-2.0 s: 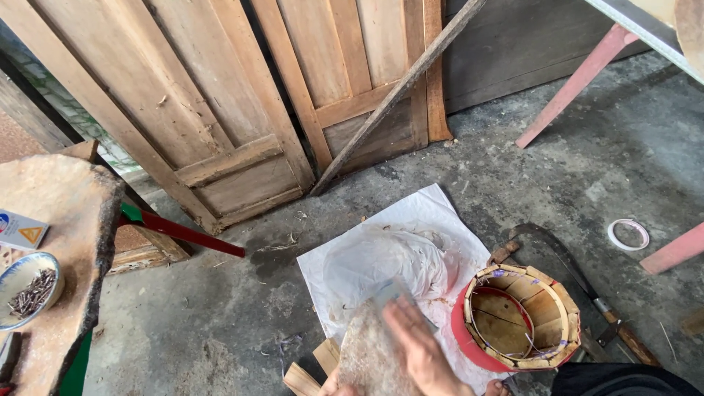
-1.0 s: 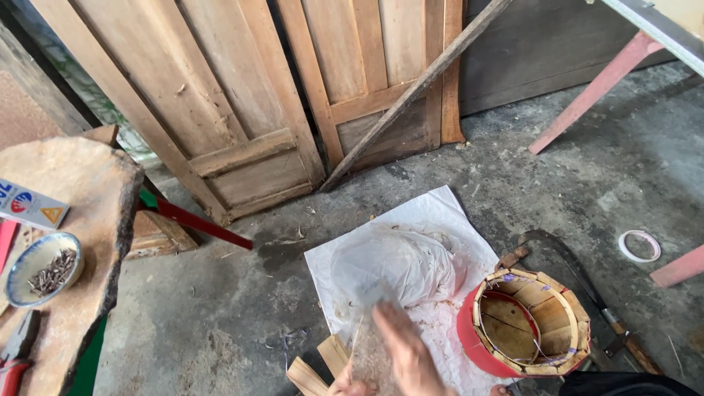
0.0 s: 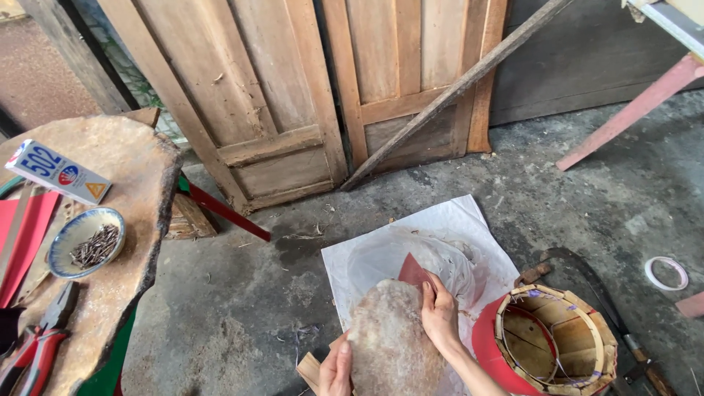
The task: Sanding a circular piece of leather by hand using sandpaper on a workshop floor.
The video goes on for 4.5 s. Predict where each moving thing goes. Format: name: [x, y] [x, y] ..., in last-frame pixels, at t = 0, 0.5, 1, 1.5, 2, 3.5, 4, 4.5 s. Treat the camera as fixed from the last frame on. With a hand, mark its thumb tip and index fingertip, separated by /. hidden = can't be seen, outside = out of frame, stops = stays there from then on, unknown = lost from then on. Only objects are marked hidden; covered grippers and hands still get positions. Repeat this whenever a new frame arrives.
round pale leather piece: [393, 341] [391, 344] [390, 352] [394, 353] [393, 319] [386, 353] [388, 356] [390, 361]
sandpaper sheet with printed back: [414, 274] [371, 295] [391, 295] [390, 300] [370, 338] [395, 307] [396, 304] [391, 322]
left hand: [345, 343]/[357, 328] [373, 350]/[375, 342] [382, 368]/[386, 340] [380, 363]/[374, 335] [376, 326]/[374, 304] [382, 369]/[368, 349] unknown
right hand: [427, 283]/[422, 270] [388, 327]/[362, 313] [408, 326]/[384, 303] [408, 330]/[373, 314] [376, 376]/[361, 354] [409, 372]/[399, 315] [423, 352]/[388, 326] [422, 351]/[386, 334]

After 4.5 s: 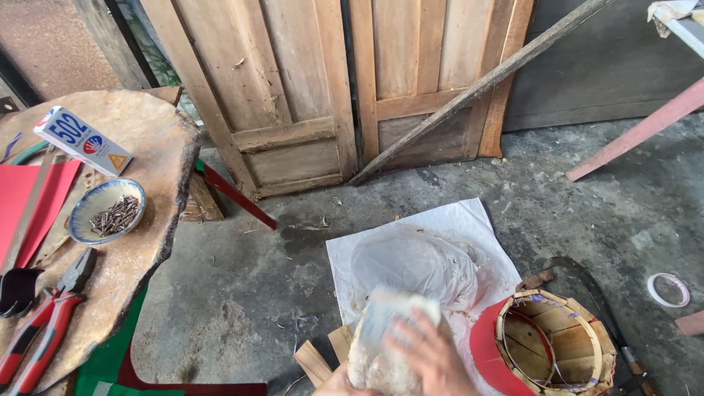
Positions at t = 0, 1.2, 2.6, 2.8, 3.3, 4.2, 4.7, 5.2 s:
round pale leather piece: [391, 358] [396, 357] [403, 358] [417, 337] [405, 354] [419, 349] [408, 356] [414, 350]
sandpaper sheet with printed back: [396, 319] [416, 307] [398, 311] [383, 349] [404, 312] [457, 285] [421, 297] [402, 334]
left hand: [382, 387]/[383, 343] [388, 387]/[397, 344] [399, 390]/[399, 342] [398, 389]/[397, 341] [389, 385]/[383, 365] [389, 365]/[395, 353] [391, 356]/[392, 330] [389, 360]/[396, 336]
right hand: [424, 351]/[391, 331] [433, 348]/[401, 324] [426, 355]/[397, 323] [388, 395]/[382, 350] [413, 362]/[396, 331] [465, 306]/[464, 290] [439, 352]/[407, 310] outside/[399, 338]

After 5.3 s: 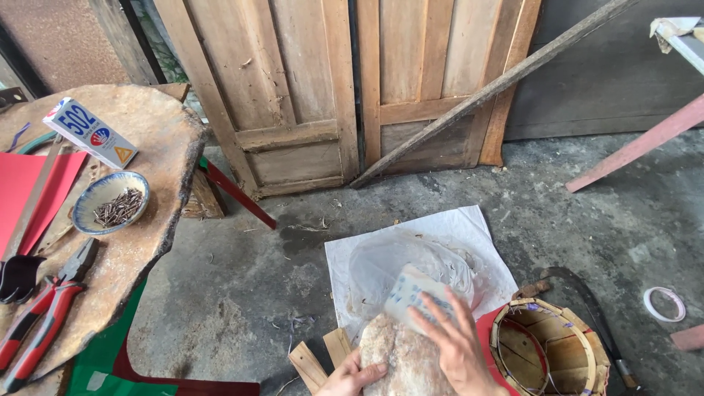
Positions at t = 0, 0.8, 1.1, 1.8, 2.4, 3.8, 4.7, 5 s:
sandpaper sheet with printed back: [420, 300] [405, 321] [414, 309] [406, 331] [399, 342] [421, 312] [422, 314] [429, 314]
left hand: [385, 362]/[394, 343] [381, 365]/[388, 337] [376, 363]/[384, 342] [363, 333]/[378, 333] [364, 330]/[386, 334] [400, 374]/[400, 344] [383, 363]/[388, 331] [369, 343]/[382, 332]
right hand: [443, 357]/[409, 318] [430, 381]/[400, 331] [432, 358]/[407, 325] [418, 376]/[395, 356] [411, 372]/[391, 362] [435, 366]/[413, 312] [414, 368]/[407, 322] [442, 347]/[409, 330]

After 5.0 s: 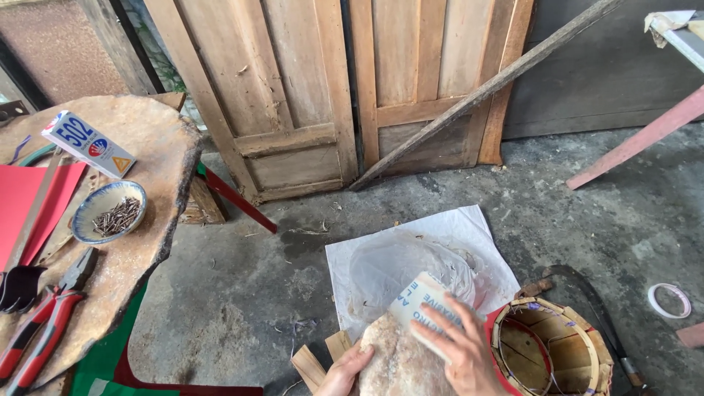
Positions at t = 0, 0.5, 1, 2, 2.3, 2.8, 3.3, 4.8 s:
round pale leather piece: [400, 363] [398, 363] [409, 356] [401, 349] [403, 349] [403, 349] [408, 341] [415, 343]
sandpaper sheet with printed back: [429, 312] [420, 312] [397, 360] [402, 325] [406, 320] [395, 323] [470, 291] [392, 339]
left hand: [370, 343]/[383, 332] [366, 333]/[387, 331] [365, 330]/[384, 331] [389, 361]/[391, 341] [388, 367]/[382, 366] [387, 367]/[385, 343] [381, 354]/[370, 317] [389, 361]/[392, 334]
right hand: [442, 345]/[409, 329] [438, 360]/[408, 332] [406, 391]/[391, 378] [401, 382]/[393, 338] [409, 371]/[391, 335] [402, 364]/[396, 318] [470, 309]/[470, 301] outside/[383, 345]

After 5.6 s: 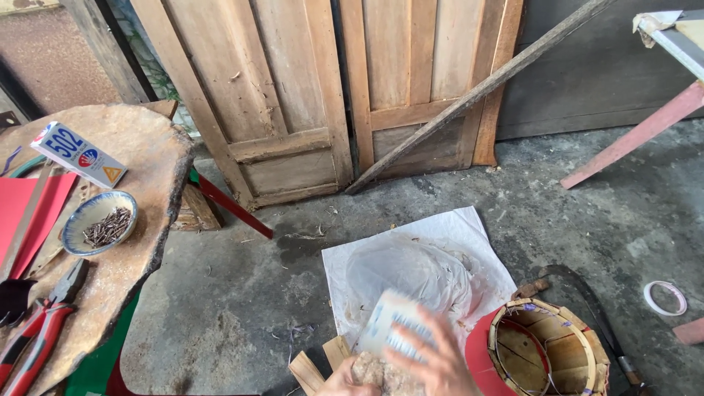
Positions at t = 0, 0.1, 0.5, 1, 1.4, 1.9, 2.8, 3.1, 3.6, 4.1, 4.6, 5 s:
round pale leather piece: [396, 372] [399, 372] [397, 372] [396, 379] [396, 376] [396, 372] [402, 366] [400, 361] [412, 349] [401, 356] [405, 346] [403, 349]
sandpaper sheet with printed back: [396, 328] [386, 346] [410, 318] [391, 339] [397, 334] [411, 316] [419, 298] [404, 311] [387, 336] [411, 301] [458, 289] [396, 322]
left hand: [383, 384]/[393, 358] [381, 383]/[387, 359] [383, 384]/[395, 357] [380, 386]/[393, 357] [380, 388]/[391, 359] [382, 390]/[393, 359] [381, 382]/[390, 352] [386, 377]/[389, 329] [383, 377]/[382, 338] [386, 369]/[380, 338] [375, 357]/[368, 336] [382, 365]/[380, 336]
right hand: [407, 386]/[385, 350] outside/[377, 362] [403, 373]/[386, 346] [408, 361]/[384, 358] outside/[383, 368] [443, 345]/[397, 332] [443, 338]/[406, 324] [435, 348]/[408, 316] [402, 377]/[383, 343] [430, 355]/[412, 307] [463, 310]/[469, 290] [384, 380]/[389, 327]

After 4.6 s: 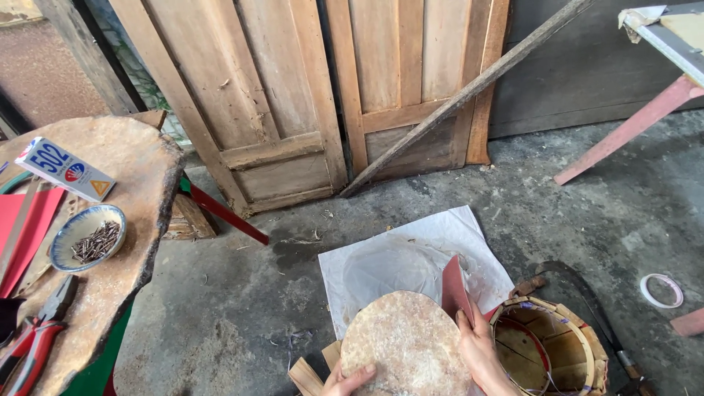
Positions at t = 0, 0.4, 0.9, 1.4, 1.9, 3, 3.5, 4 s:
round pale leather piece: [404, 350] [402, 353] [393, 351] [388, 335] [376, 330] hidden hidden [402, 350]
sandpaper sheet with printed back: [455, 290] [393, 327] [412, 308] [386, 340] [404, 317] [419, 309] [390, 337] [449, 296]
left hand: [373, 362]/[367, 340] [381, 370]/[379, 340] [380, 366]/[375, 342] [359, 345]/[391, 340] [330, 332]/[362, 321] unknown
right hand: [461, 311]/[466, 291] [382, 385]/[386, 332] [448, 351]/[416, 308] outside/[381, 347] [410, 361]/[388, 336] [411, 377]/[401, 327] outside/[386, 344] [457, 319]/[460, 296]

